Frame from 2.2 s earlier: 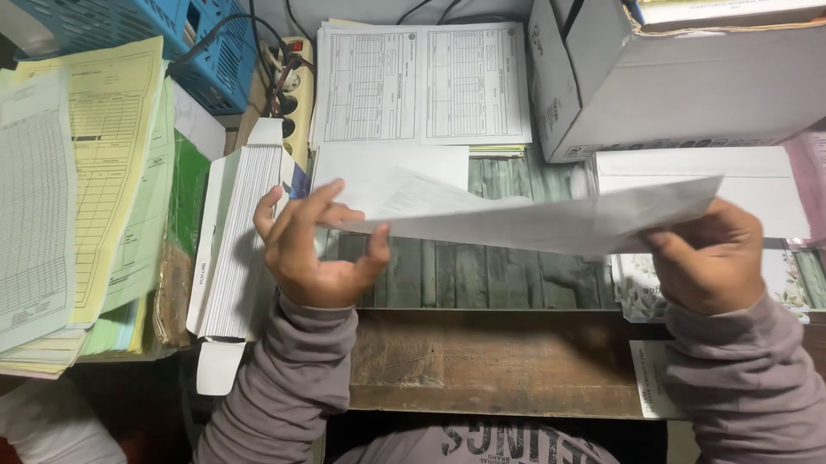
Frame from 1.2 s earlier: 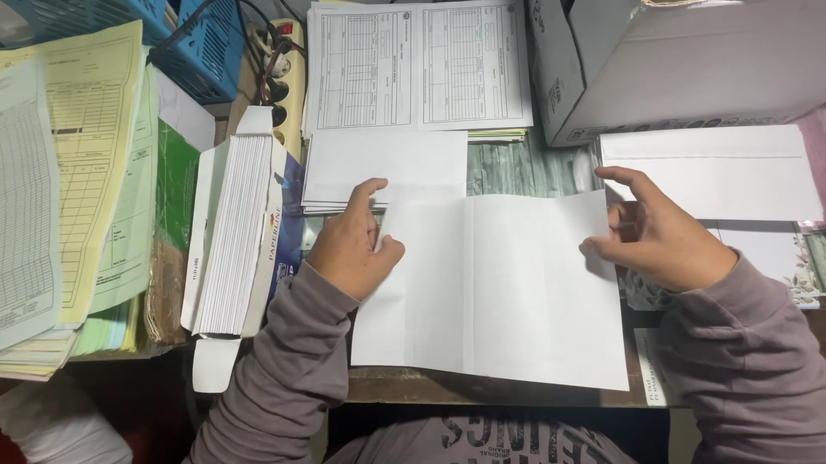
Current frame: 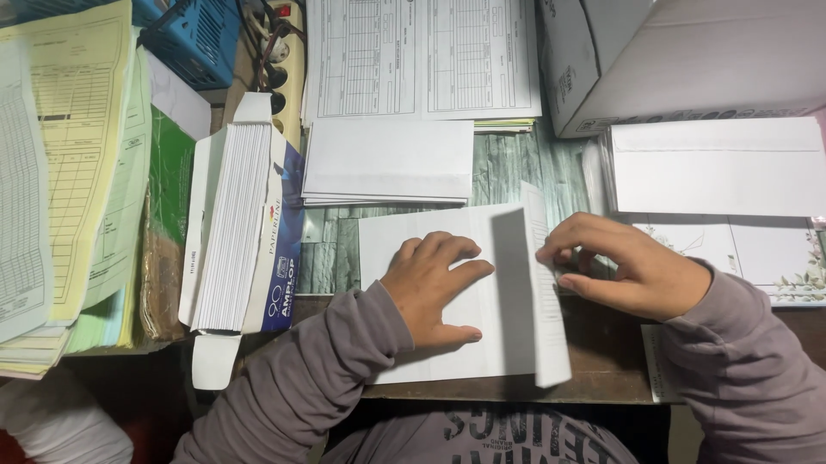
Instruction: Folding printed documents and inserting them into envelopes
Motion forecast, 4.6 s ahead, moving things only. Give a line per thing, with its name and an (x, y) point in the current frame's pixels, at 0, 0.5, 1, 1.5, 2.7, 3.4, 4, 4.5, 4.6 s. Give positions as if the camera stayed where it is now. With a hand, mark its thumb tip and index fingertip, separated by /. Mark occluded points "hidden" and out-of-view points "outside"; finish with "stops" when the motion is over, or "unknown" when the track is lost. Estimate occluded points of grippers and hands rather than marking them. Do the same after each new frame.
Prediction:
printed white form sheet: (480, 291) (466, 290) (468, 288) (465, 288) (520, 279) (617, 339) (523, 306) (534, 300) (527, 304)
left hand: (479, 336)/(485, 272) (489, 304)/(484, 229) (502, 325)/(487, 229) (503, 332)/(484, 225) (474, 281)/(435, 178) (432, 223)/(444, 189) (409, 199)/(424, 189) (503, 360)/(526, 298) (500, 364)/(528, 299)
right hand: (564, 281)/(538, 260) (538, 310)/(533, 287) (529, 250)/(521, 211) (574, 422)/(558, 379) (587, 269)/(579, 249) (703, 417)/(673, 398) (612, 332)/(603, 315) (615, 317)/(616, 313) (603, 321)/(594, 311)

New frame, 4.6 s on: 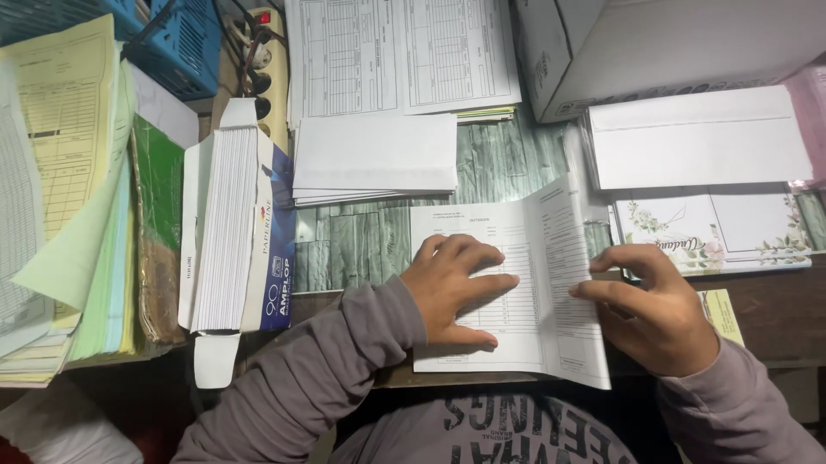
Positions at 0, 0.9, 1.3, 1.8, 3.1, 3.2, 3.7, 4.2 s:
printed white form sheet: (516, 286) (485, 289) (484, 290) (482, 290) (534, 240) (504, 245) (477, 271) (490, 275)
left hand: (494, 346)/(517, 282) (497, 322)/(494, 234) (494, 367)/(490, 233) (490, 381)/(498, 232) (412, 207)/(454, 218) (381, 194)/(454, 216) (443, 250)/(427, 243) (456, 264)/(470, 244)
right hand: (590, 297)/(581, 287) (523, 310)/(507, 280) (528, 269)/(523, 219) (536, 351)/(523, 286) (629, 273)/(605, 231) (587, 253)/(574, 256) (514, 295)/(507, 249) (510, 288)/(499, 252)

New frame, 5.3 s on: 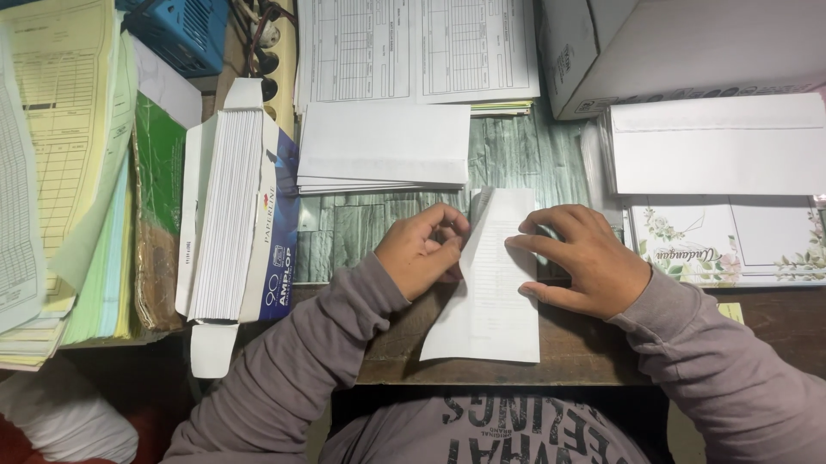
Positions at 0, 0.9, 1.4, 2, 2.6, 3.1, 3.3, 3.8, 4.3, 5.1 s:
printed white form sheet: (493, 277) (479, 271) (480, 272) (478, 271) (480, 272) (506, 275) (502, 275) (478, 272) (504, 275) (503, 276)
left hand: (457, 245)/(465, 230) (446, 217)/(449, 239) (459, 214)/(467, 222) (457, 216)/(449, 217) (466, 235)/(451, 214) (460, 222)/(472, 213) (478, 260)/(481, 221) (454, 242)/(413, 185) (463, 236)/(456, 240) (478, 352)/(491, 216)
right hand: (522, 286)/(512, 245) (513, 297)/(506, 243) (499, 313)/(490, 248) (499, 312)/(490, 249) (501, 309)/(485, 254) (504, 307)/(492, 256) (507, 294)/(495, 249) (506, 288)/(497, 246) (507, 287)/(498, 247) (537, 248)/(526, 213)

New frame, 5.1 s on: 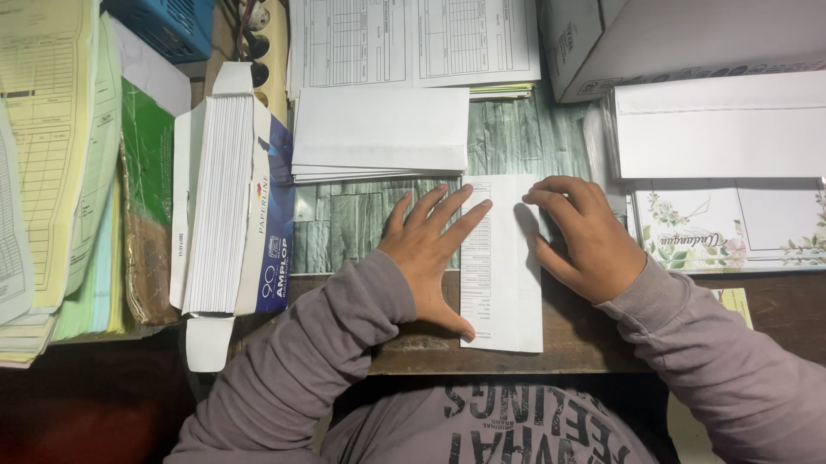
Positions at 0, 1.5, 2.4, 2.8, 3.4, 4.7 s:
printed white form sheet: (501, 263) (501, 324) (501, 324) (501, 324) (501, 324) (537, 261)
white envelope: (723, 126) (733, 123) (504, 232) (510, 225) (484, 212) (449, 210)
left hand: (476, 341)/(489, 202) (488, 316)/(504, 238) (478, 228)/(489, 220) (509, 255)/(497, 233) (472, 221)/(417, 142) (448, 244)/(438, 140)
right hand: (535, 235)/(524, 199) (723, 175)/(717, 156) (514, 235)/(525, 164) (540, 230)/(527, 170) (508, 224)/(497, 200) (514, 241)/(489, 214)

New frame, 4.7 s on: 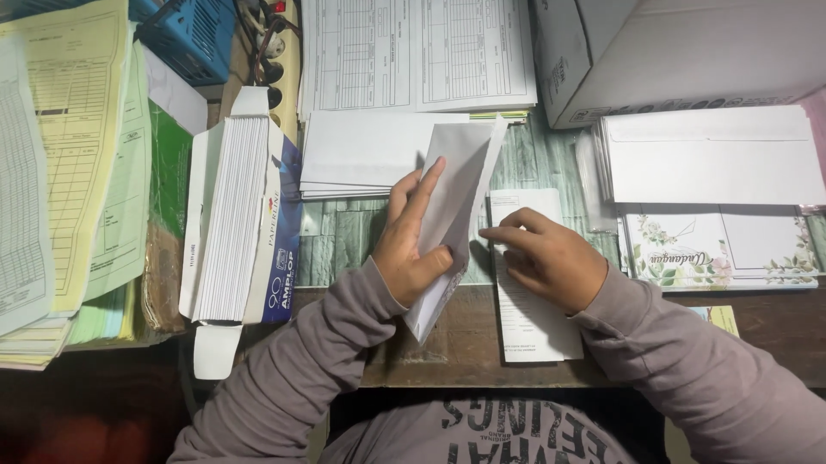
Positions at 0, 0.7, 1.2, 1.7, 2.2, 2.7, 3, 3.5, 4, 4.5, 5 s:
printed white form sheet: (533, 276) (516, 299) (524, 265) (516, 208) (487, 230) (499, 244) (530, 213) (555, 241) (552, 202) stops
white envelope: (452, 226) (451, 222) (445, 214) (428, 197) (448, 208) (470, 212) (447, 210) (446, 207) stops
left hand: (449, 259)/(441, 162) (451, 255)/(433, 160) (439, 240)/(421, 151) (420, 221)/(387, 150) (446, 234)/(402, 155) (458, 259)/(429, 157) (459, 242)/(393, 147) (468, 237)/(369, 145) (460, 239)/(383, 147) (467, 237)/(381, 146) (470, 237)/(384, 146)
right hand: (511, 258)/(487, 232) (523, 247)/(523, 196) (536, 215)/(534, 177) (577, 256)/(562, 254) (578, 223)/(557, 204) (497, 236)/(494, 207) (536, 203)/(531, 179) (561, 232)/(610, 123) (531, 233)/(552, 168) (522, 231)/(554, 176) (503, 256)/(556, 177)

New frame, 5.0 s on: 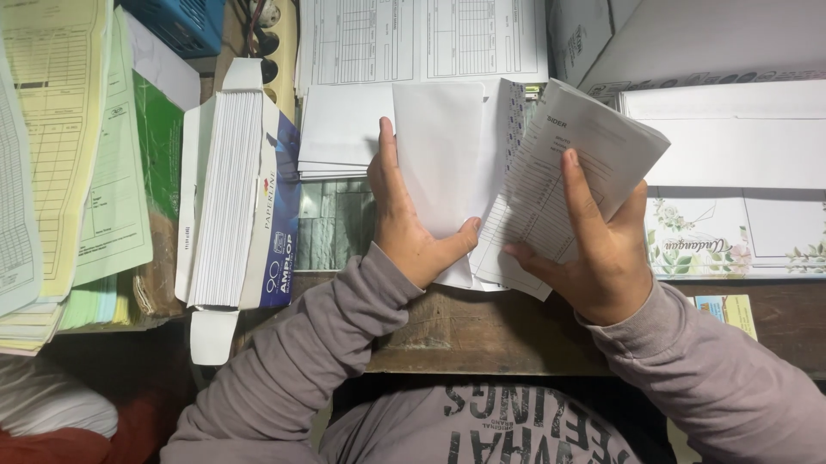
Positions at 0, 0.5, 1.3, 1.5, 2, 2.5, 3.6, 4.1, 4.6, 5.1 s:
printed white form sheet: (565, 191) (543, 210) (533, 212) (533, 212) (525, 206) hidden hidden hidden hidden hidden
white envelope: (449, 183) (455, 186) (465, 189) (475, 193) (476, 201) (496, 209) (482, 222) (491, 127) (400, 140) (392, 128)
left hand: (475, 222)/(383, 123) (477, 228)/(385, 125) (491, 238)/(395, 128) (499, 245)/(398, 129) (448, 195)/(432, 149) (473, 215)/(449, 151) (476, 214)/(451, 161) (479, 229)/(470, 176) (371, 164)/(381, 159) (390, 181)/(395, 161)
right hand: (509, 242)/(570, 158) (515, 243)/(550, 154) (547, 223)/(549, 158) (539, 226)/(549, 161) (539, 217)/(564, 153) (531, 219)/(550, 172) (512, 227)/(497, 207) (518, 224)/(519, 147) (509, 210)/(490, 171) (529, 78)/(502, 57)

